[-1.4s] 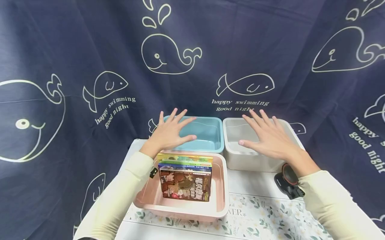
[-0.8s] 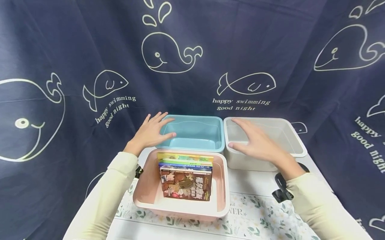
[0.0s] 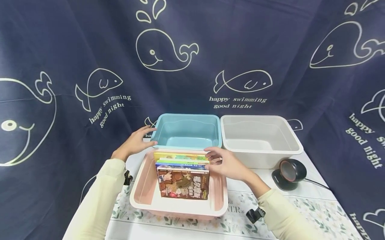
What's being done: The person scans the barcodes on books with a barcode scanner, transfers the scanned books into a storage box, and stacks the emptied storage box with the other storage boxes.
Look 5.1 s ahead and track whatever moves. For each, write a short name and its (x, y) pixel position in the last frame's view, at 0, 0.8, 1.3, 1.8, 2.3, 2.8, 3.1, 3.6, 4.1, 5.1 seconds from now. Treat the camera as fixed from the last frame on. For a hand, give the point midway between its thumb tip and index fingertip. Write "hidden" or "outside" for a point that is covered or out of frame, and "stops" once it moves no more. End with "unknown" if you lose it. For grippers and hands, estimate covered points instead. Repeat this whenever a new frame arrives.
brown illustrated book: (183, 184) (183, 184) (183, 183) (180, 186) (175, 191) (175, 191) (175, 192) (173, 195) (179, 183) (244, 162)
right hand: (208, 159) (202, 174) (201, 175) (199, 175) (195, 180) (193, 183) (189, 189) (187, 192) (195, 175) (267, 161)

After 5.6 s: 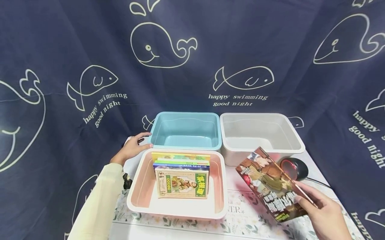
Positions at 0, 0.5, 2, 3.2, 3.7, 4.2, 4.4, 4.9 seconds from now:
brown illustrated book: (276, 186) (281, 196) (257, 152) (201, 123) (194, 131) (187, 141) (187, 143) (186, 146)
right hand: (296, 188) (302, 199) (282, 153) (221, 118) (211, 127) (203, 139) (202, 142) (199, 146)

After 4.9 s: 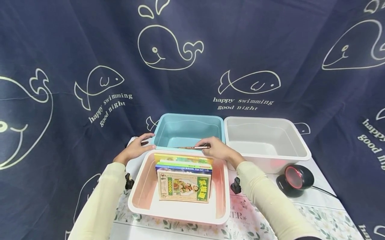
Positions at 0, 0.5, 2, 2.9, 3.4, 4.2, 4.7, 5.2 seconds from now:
cream and green book: (184, 186) (184, 186) (184, 186) (182, 187) (181, 187) (177, 189) (177, 190) (176, 193)
right hand: (202, 149) (204, 150) (206, 174) (204, 178) (204, 178) (200, 180) (195, 183) (191, 185)

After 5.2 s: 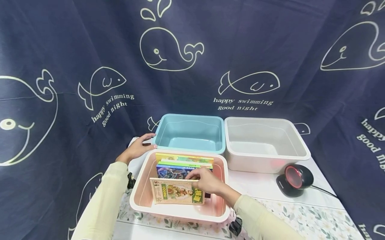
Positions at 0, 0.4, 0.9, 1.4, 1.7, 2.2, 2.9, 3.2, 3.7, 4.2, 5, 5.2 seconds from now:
cream and green book: (177, 191) (177, 194) (181, 189) (188, 167) (204, 155) (248, 160) (285, 185) (287, 193) (285, 198) (287, 202) (274, 172) (265, 164)
right hand: (192, 184) (191, 185) (195, 180) (208, 159) (226, 149) (273, 156) (317, 186) (314, 192) (312, 201) (313, 206) (304, 174) (294, 163)

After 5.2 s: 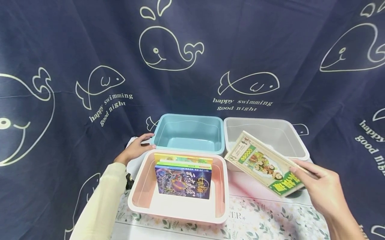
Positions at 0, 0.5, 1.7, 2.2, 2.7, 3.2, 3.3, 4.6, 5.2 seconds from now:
cream and green book: (265, 165) (242, 145) (195, 126) (196, 135) (190, 143) (189, 145) (189, 145) hidden hidden
right hand: (293, 164) (264, 142) (213, 120) (211, 131) (206, 142) (204, 145) (203, 145) (208, 148) (206, 167)

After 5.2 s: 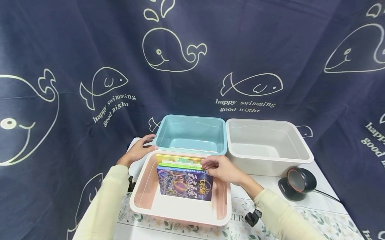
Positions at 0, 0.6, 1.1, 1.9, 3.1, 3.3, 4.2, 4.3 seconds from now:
right hand: (208, 169) (208, 171) (205, 173) (198, 175) (193, 178) (193, 178) (195, 171) (198, 166)

